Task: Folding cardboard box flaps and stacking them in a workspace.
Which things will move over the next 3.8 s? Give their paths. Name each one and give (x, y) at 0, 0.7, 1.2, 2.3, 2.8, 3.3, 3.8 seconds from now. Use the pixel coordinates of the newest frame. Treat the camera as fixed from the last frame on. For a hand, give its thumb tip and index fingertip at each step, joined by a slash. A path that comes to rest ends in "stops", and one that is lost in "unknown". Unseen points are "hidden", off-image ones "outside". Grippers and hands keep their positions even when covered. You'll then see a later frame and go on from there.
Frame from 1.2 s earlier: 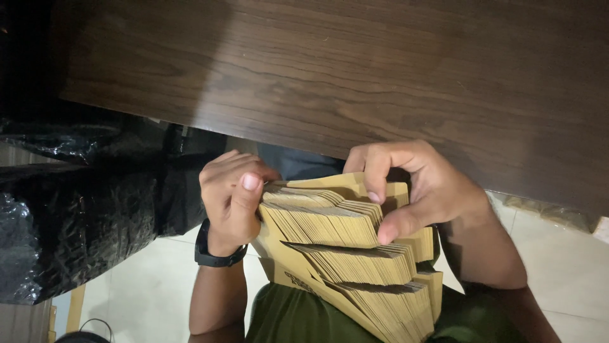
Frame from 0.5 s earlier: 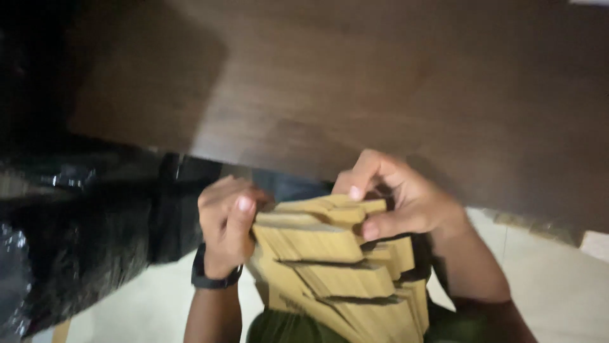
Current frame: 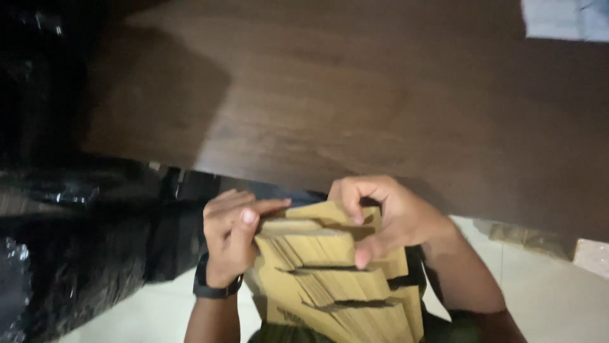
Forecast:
right hand: (362, 262)/(369, 221) (357, 252)/(367, 218) (359, 239)/(367, 216) (357, 252)/(361, 220) (359, 250)/(361, 221) (362, 249)/(362, 221) (354, 250)/(348, 229)

